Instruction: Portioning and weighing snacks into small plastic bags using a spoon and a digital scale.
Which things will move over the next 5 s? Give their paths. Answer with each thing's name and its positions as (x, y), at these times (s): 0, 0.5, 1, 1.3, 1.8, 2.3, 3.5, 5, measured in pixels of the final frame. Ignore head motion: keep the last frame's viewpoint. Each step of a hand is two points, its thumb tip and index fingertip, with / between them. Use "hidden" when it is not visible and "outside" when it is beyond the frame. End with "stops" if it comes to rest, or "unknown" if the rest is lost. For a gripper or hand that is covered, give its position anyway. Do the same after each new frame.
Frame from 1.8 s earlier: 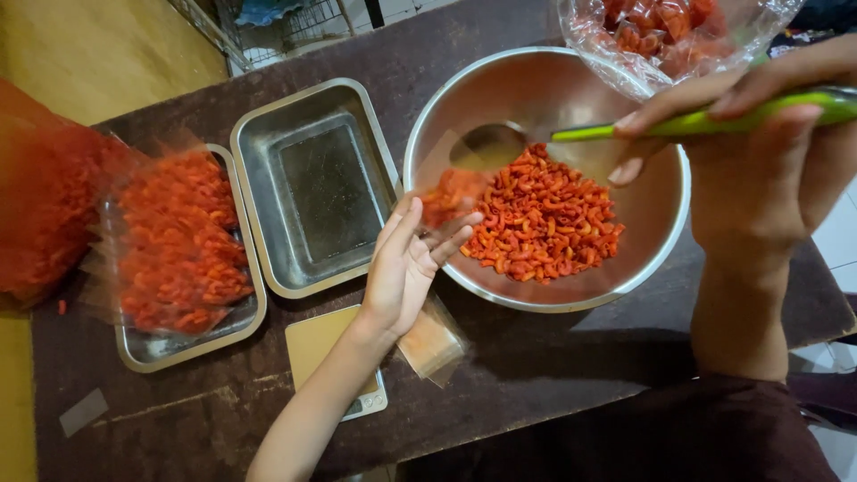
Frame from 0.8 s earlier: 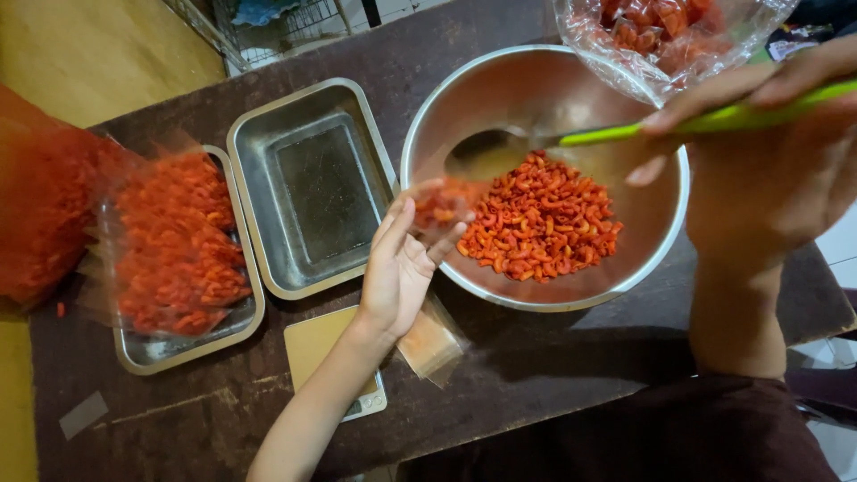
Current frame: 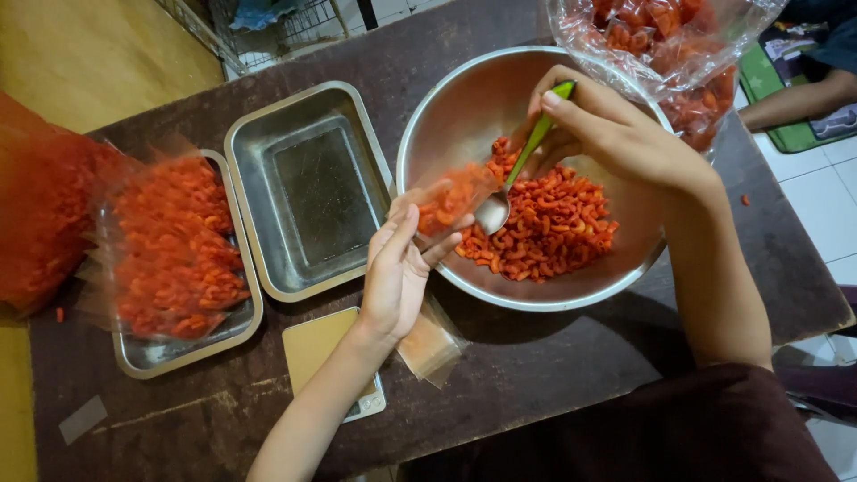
metal spoon with green handle: (522, 159) (529, 163) (602, 115) (636, 85) (594, 110) (572, 143) (528, 154) (530, 144)
small clear bag of orange snacks: (453, 198) (452, 198) (447, 194) (449, 195) (443, 206) (441, 211) (447, 197) (446, 199)
right hand: (542, 103)/(534, 120) (548, 88)/(542, 110) outside/(680, 21) outside/(736, 24) (752, 11)/(690, 40) (734, 102)/(684, 101) (549, 101)/(539, 120) (563, 62)/(552, 85)

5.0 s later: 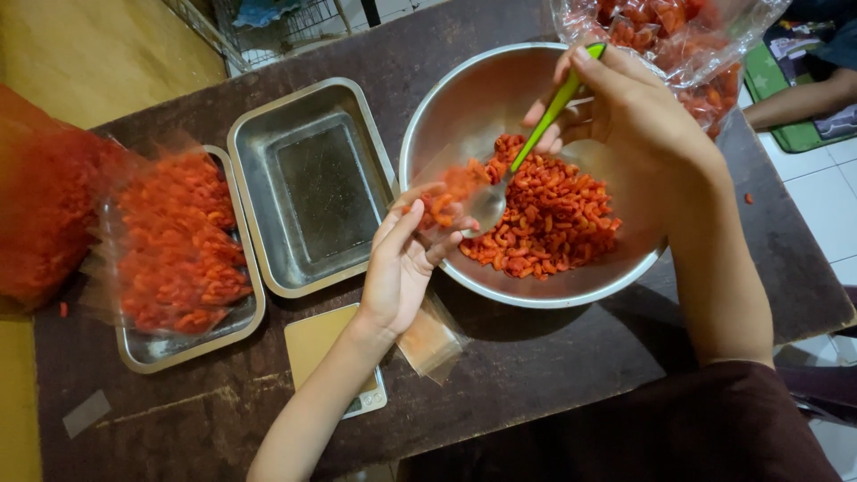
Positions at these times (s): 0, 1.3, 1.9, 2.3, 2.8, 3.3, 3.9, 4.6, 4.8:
metal spoon with green handle: (533, 139) (604, 105) (602, 146) (655, 91) (549, 134) (509, 150) (533, 138) (641, 90) (638, 90)
small clear bag of orange snacks: (449, 194) (447, 202) (443, 211) (452, 194) (455, 191) (450, 193) (450, 192) (455, 193) (457, 191)
right hand: (566, 56)/(555, 80) (777, 19)/(714, 43) (828, 97)/(735, 108) (836, 30)/(770, 14) (585, 63)/(569, 84) (532, 98)/(519, 119) (579, 46)/(564, 74) outside/(726, 45) outside/(737, 45)

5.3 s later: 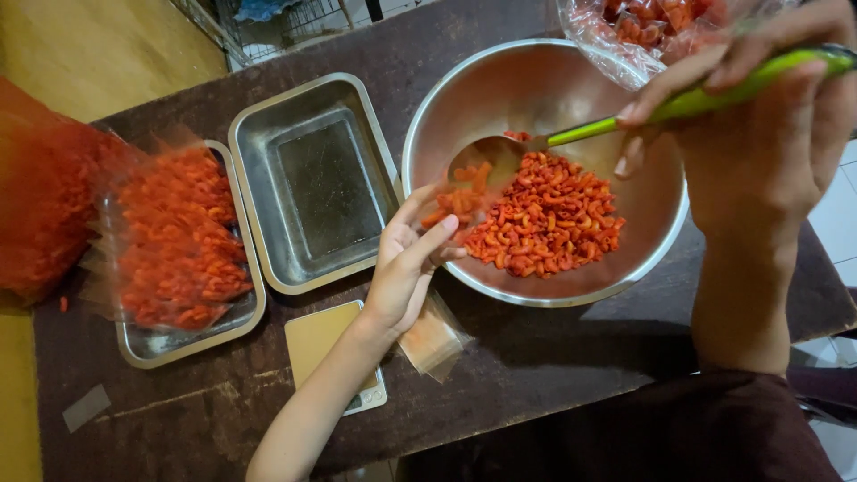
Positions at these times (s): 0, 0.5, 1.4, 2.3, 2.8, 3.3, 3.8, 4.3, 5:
metal spoon with green handle: (603, 126) (590, 148) (637, 99) (525, 139) (521, 148) (552, 135) (640, 74) (619, 148) (545, 179)
small clear bag of orange snacks: (455, 201) (453, 204) (445, 195) (441, 190) (442, 189) (445, 190) (455, 195) (455, 207) (424, 218)
left hand: (457, 224)/(450, 183) (462, 229)/(450, 187) (452, 225)/(443, 206) (448, 221)/(442, 201) (448, 220)/(443, 199) (449, 220)/(441, 202) (468, 231)/(462, 197) (458, 224)/(464, 191) (449, 237)/(440, 213)
right hand: (807, 68)/(732, 75) (779, 141)/(714, 117) (802, 47)/(768, 38) (560, 69)/(548, 92) (552, 69)/(545, 96) (627, 22)/(601, 57) outside/(755, 10) (805, 177)/(754, 120) (589, 253)/(565, 247)

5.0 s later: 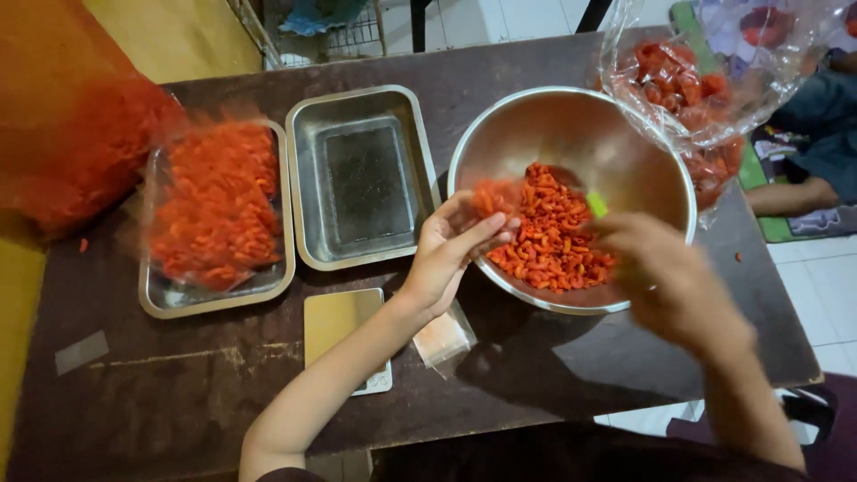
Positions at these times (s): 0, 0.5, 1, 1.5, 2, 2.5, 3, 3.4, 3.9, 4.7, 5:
metal spoon with green handle: (584, 195) (533, 267) (526, 266) (526, 266) (526, 266) (526, 266) (526, 266) (526, 266) (539, 275) (598, 174) (600, 172)
small clear bag of orange snacks: (493, 201) (464, 222) (325, 336) (329, 348) (320, 342) (320, 342) (320, 338) (326, 363) (426, 280) (511, 196) (507, 193)
left hand: (502, 226)/(496, 205) (467, 235)/(461, 214) (346, 332)/(339, 309) (326, 353)/(340, 326) (266, 352)/(265, 337) (259, 352)/(261, 339) (281, 345)/(279, 333) (353, 353)/(347, 330) (449, 287)/(454, 276) (530, 218)/(521, 187) (524, 220)/(511, 189)
right hand: (617, 259)/(598, 250) (517, 324)/(507, 296) (515, 349)/(505, 291) (414, 429)/(398, 415) (424, 347)/(428, 348) (398, 320)/(386, 317) (364, 341)/(359, 342) (361, 355)/(343, 358) (550, 293)/(514, 279) (622, 152)/(621, 142) (618, 152)/(618, 144)

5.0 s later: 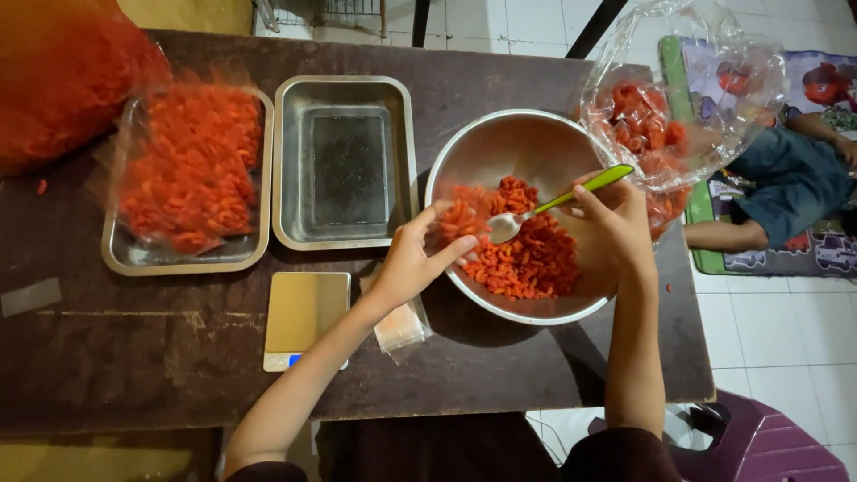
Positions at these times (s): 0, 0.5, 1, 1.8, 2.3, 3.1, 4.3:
metal spoon with green handle: (554, 202) (581, 191) (602, 178) (565, 215) (559, 214) (554, 206) (589, 226)
left hand: (478, 239)/(472, 208) (471, 241)/(467, 213) (475, 257)/(474, 216) (470, 244)/(466, 221) (470, 241)/(466, 217) (470, 241)/(467, 220) (464, 246)/(471, 235)
right hand: (571, 188)/(573, 181) (614, 173)/(612, 168) (650, 165)/(654, 156) (580, 207)/(584, 200) (575, 207)/(574, 200) (581, 183)/(580, 181) (623, 263)/(622, 250)

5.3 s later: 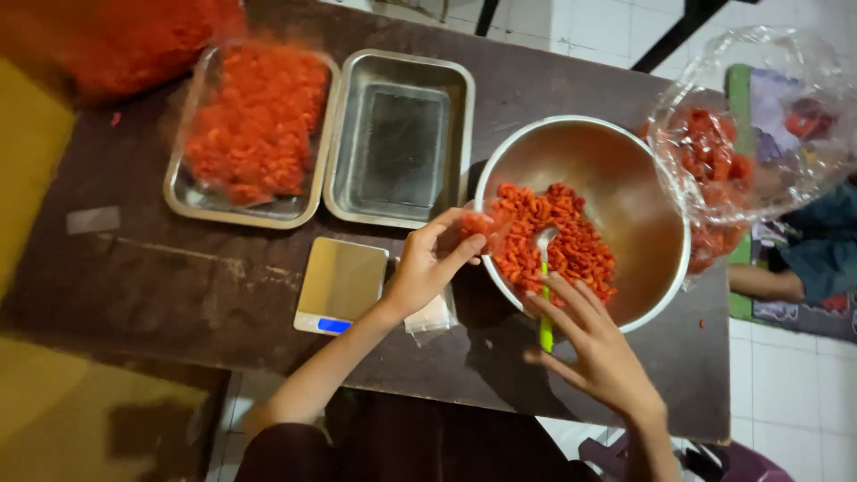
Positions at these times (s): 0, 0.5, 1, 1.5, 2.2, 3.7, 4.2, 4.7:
small clear bag of orange snacks: (483, 226) (388, 288) (329, 286) (332, 283) (332, 283) (266, 192) (260, 185) (254, 185)
left hand: (486, 238)/(489, 220) (398, 294)/(398, 269) (329, 288)/(332, 287) (300, 290)/(299, 275) (274, 280)/(273, 272) (257, 219)/(257, 204) (255, 203)/(248, 191) (249, 203)/(242, 188)
right hand: (533, 351)/(529, 296) (411, 298)/(413, 258) (338, 292)/(337, 289) (380, 294)/(367, 288) (417, 263)/(415, 259) (305, 187)/(298, 185) (283, 181)/(286, 178) (281, 186)/(287, 173)

